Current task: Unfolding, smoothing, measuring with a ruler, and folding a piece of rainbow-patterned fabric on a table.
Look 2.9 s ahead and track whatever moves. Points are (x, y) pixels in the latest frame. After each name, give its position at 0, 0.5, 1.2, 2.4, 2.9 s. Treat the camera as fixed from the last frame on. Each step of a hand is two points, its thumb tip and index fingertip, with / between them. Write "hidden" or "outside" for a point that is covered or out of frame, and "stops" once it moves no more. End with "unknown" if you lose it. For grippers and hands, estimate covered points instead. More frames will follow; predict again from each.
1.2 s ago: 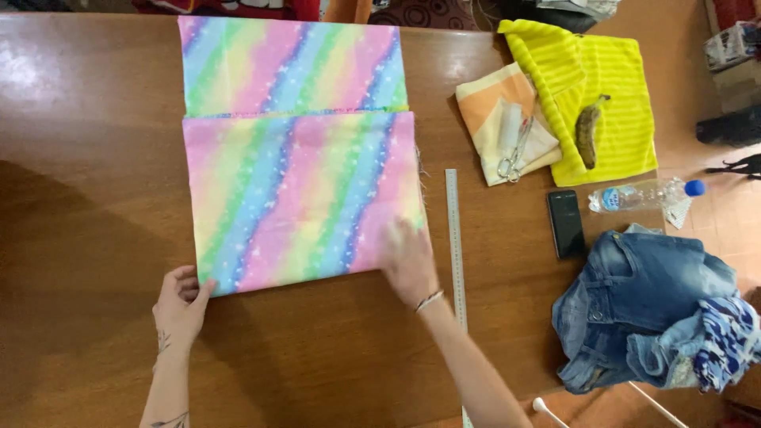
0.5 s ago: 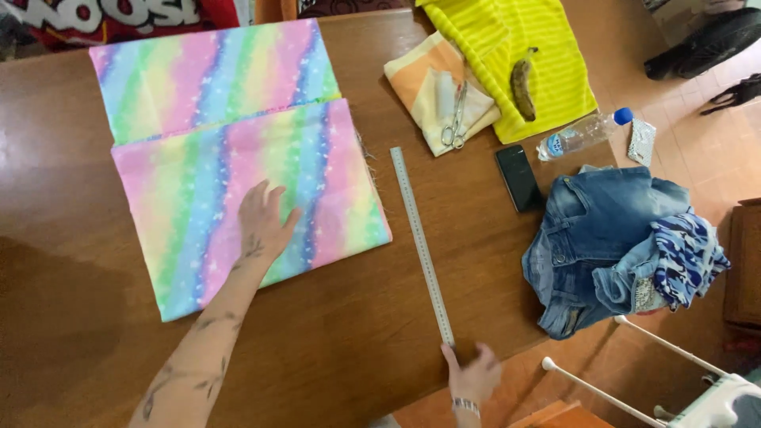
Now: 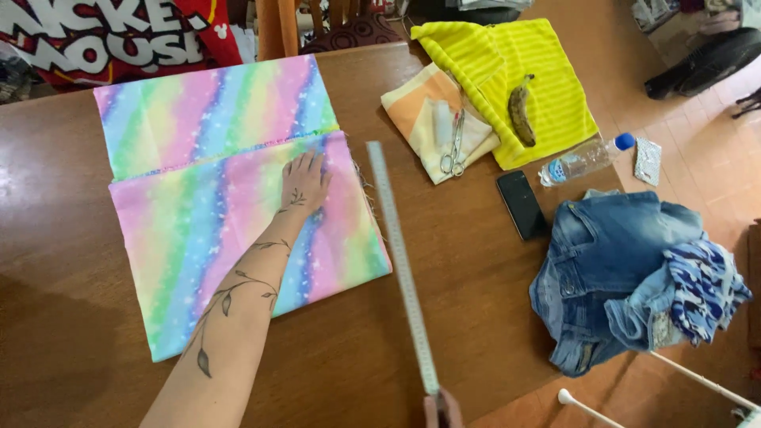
long metal ruler: (405, 279) (371, 263) (367, 249) (366, 241) (367, 242)
left hand: (329, 171)/(322, 154) (335, 180)/(323, 151) (343, 186)/(330, 153) stops
right hand: (429, 398)/(438, 387) (397, 368)/(406, 352) (397, 361)/(403, 340) (399, 356)/(400, 335) (399, 355)/(402, 336)

